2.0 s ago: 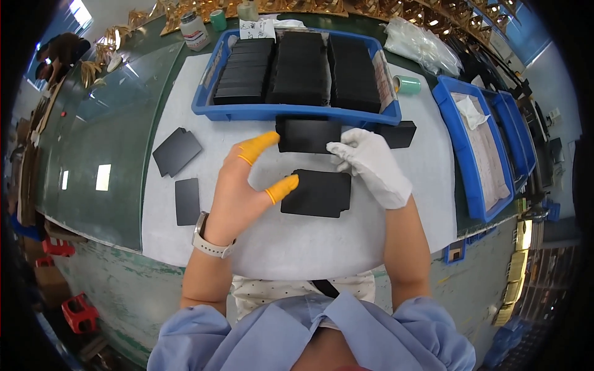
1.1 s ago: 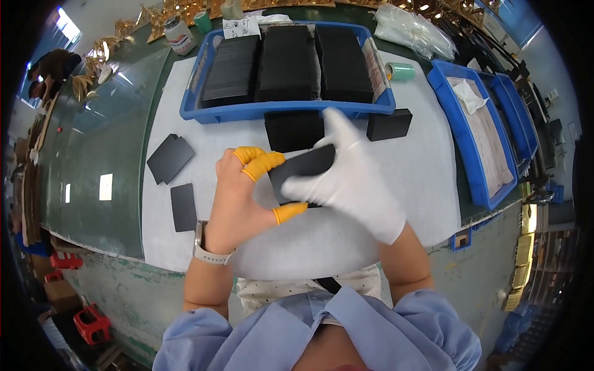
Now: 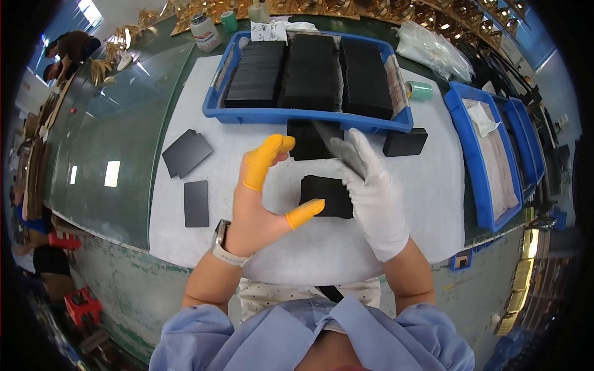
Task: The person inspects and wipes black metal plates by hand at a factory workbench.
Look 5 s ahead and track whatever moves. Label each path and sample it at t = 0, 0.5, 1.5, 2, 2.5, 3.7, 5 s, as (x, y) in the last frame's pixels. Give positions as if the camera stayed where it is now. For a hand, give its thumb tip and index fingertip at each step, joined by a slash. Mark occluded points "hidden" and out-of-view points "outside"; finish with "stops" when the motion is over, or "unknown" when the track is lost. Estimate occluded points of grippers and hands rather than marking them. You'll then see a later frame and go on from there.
black metal plate: (340, 149) (335, 177) (331, 169) (315, 145) (317, 140) stops
left hand: (311, 206)/(280, 134) (322, 214)/(303, 141) (302, 195)/(298, 144) (302, 219)/(307, 175) (305, 215)/(304, 165) (312, 218)/(308, 170) (315, 210)/(308, 168)
right hand: (336, 171)/(329, 138) (319, 175)/(324, 153) (353, 144)/(353, 148) (332, 139)/(341, 148) (351, 126)/(357, 140) (354, 129)/(359, 144) (353, 151)/(354, 153)

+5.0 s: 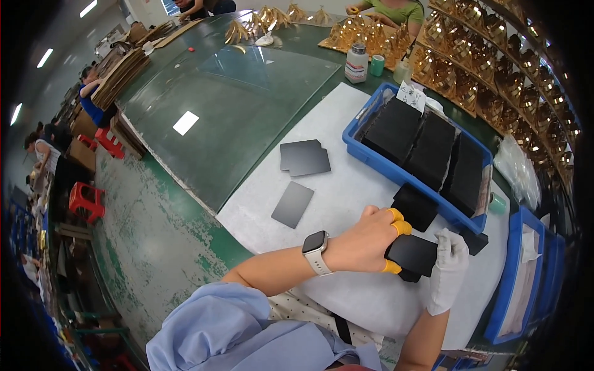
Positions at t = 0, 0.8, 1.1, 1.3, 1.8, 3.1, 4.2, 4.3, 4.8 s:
black metal plate: (412, 255) (416, 249) (417, 246) (419, 258) (430, 227) (424, 247) (429, 259) (420, 259) (418, 217)
black metal plate: hidden hidden hidden hidden (428, 267) (428, 267) hidden hidden (411, 258)
left hand: (390, 264)/(403, 230) (385, 263)/(397, 225) (388, 262)/(395, 225) (387, 271)/(397, 234) (392, 264)/(396, 217) (394, 277)/(411, 220) (394, 279)/(424, 235) (394, 286)/(424, 238) (377, 268)/(396, 230)
right hand: (437, 233)/(436, 235) (464, 224)/(460, 214) (422, 237)/(458, 204) (458, 228)/(470, 216) (438, 228)/(445, 216) (427, 246)/(436, 220) (424, 247)/(410, 232) (414, 257)/(401, 240) (425, 220)/(426, 227)

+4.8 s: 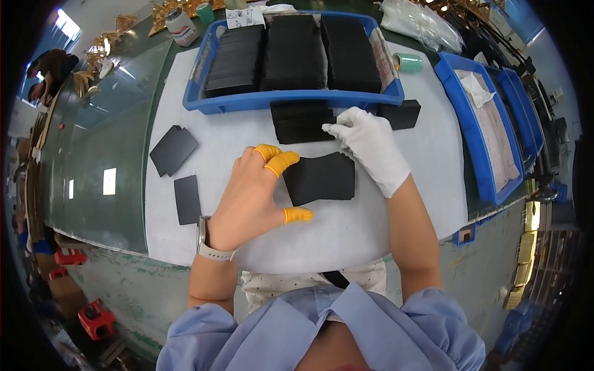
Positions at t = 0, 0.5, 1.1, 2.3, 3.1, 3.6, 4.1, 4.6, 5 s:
black metal plate: (316, 179) (299, 145) (325, 171) (328, 170) (324, 167) (337, 179) (317, 155) (303, 133) (302, 123)
left hand: (297, 205)/(289, 154) (291, 184)/(268, 134) (305, 195)/(286, 134) (310, 199)/(289, 122) (310, 195)/(296, 144) (318, 201)/(308, 149) (292, 171)/(265, 112) (295, 183)/(282, 136) (295, 204)/(289, 153)
right hand: (323, 120)/(331, 126) (372, 99)/(353, 96) (321, 126)/(329, 101) (371, 103)/(371, 90) (304, 179)/(328, 101) (332, 123)/(335, 115) (332, 135)/(337, 140) (321, 128)/(332, 135) (326, 114)/(343, 124)

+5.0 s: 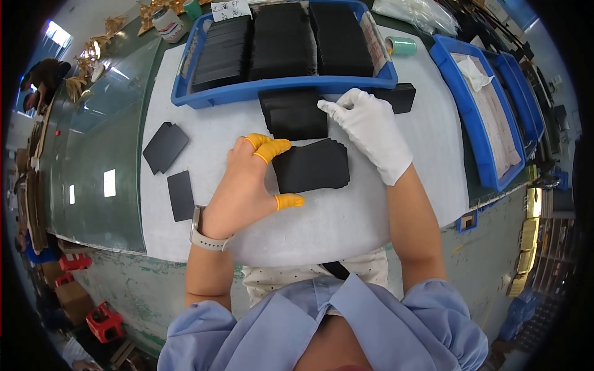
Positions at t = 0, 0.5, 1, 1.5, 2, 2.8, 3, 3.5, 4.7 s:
black metal plate: (308, 167) (304, 153) (313, 160) (285, 136) (299, 134) (321, 143) (324, 141) (322, 136) (338, 68)
left hand: (288, 194)/(280, 142) (293, 185)/(275, 126) (298, 185)/(274, 123) (287, 169)/(248, 107) (312, 178)/(276, 113) (299, 184)/(271, 106) (297, 178)/(284, 120) (299, 177)/(280, 118) (285, 168)/(250, 109)
right hand: (317, 101)/(335, 110) (307, 118)/(322, 95) (310, 117)/(315, 97) (334, 137)/(302, 89) (270, 169)/(273, 149) (308, 118)/(315, 99) (343, 95)/(332, 99) (353, 79)/(359, 77) (341, 95)/(340, 89)

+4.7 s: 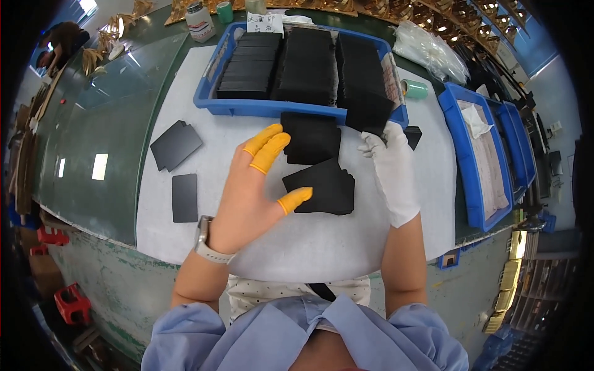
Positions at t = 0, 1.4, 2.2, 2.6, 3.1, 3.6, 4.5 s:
black metal plate: (369, 111) (312, 133) stops
black metal plate: (317, 184) (318, 172) (342, 145) (327, 159) (328, 194) (323, 179) (322, 176)
left hand: (298, 191)/(279, 130) (298, 205)/(292, 156) (302, 186)/(282, 151) (315, 204)/(291, 144) (310, 214)/(312, 162) (302, 207)/(303, 153) (310, 205)/(303, 148)
right hand: (357, 132)/(357, 125) (342, 129)/(356, 121) (364, 124)/(372, 109) (292, 185)/(298, 161) (335, 146)/(336, 131) (364, 132)/(355, 124) (322, 166)/(327, 143)

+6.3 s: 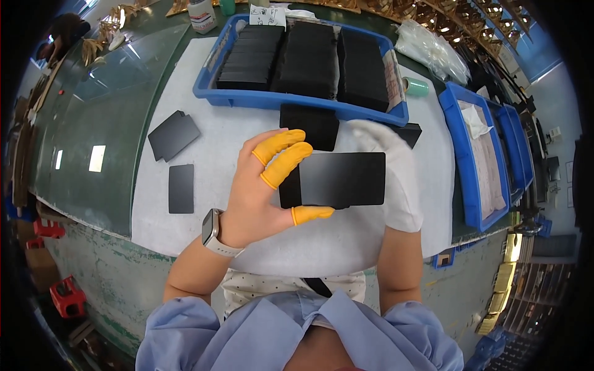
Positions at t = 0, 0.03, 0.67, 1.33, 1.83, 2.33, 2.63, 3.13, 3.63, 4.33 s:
black metal plate: (342, 179) (343, 179) (304, 169) (317, 162) (316, 168) (281, 161) (304, 169) (306, 132) (298, 113) (298, 113)
black metal plate: hidden hidden hidden hidden hidden (333, 190) (323, 188) (310, 186) (305, 141) (334, 168)
left hand: (314, 205)/(305, 145) (315, 206)/(307, 144) (309, 199)/(287, 122) (311, 198)/(292, 125) (313, 204)/(298, 131) (303, 185)/(279, 119) (294, 177)/(297, 136) (283, 207)/(283, 158) (288, 174)/(266, 121) (305, 194)/(291, 130)
right hand: (357, 126)/(351, 117) (350, 134)/(342, 122) (320, 165)/(325, 135) (373, 133)/(351, 129) (348, 146)/(352, 122) (364, 148)/(368, 113) (314, 170)/(319, 133) (328, 134)/(340, 129) (409, 129)/(361, 104) (347, 133)/(356, 113)

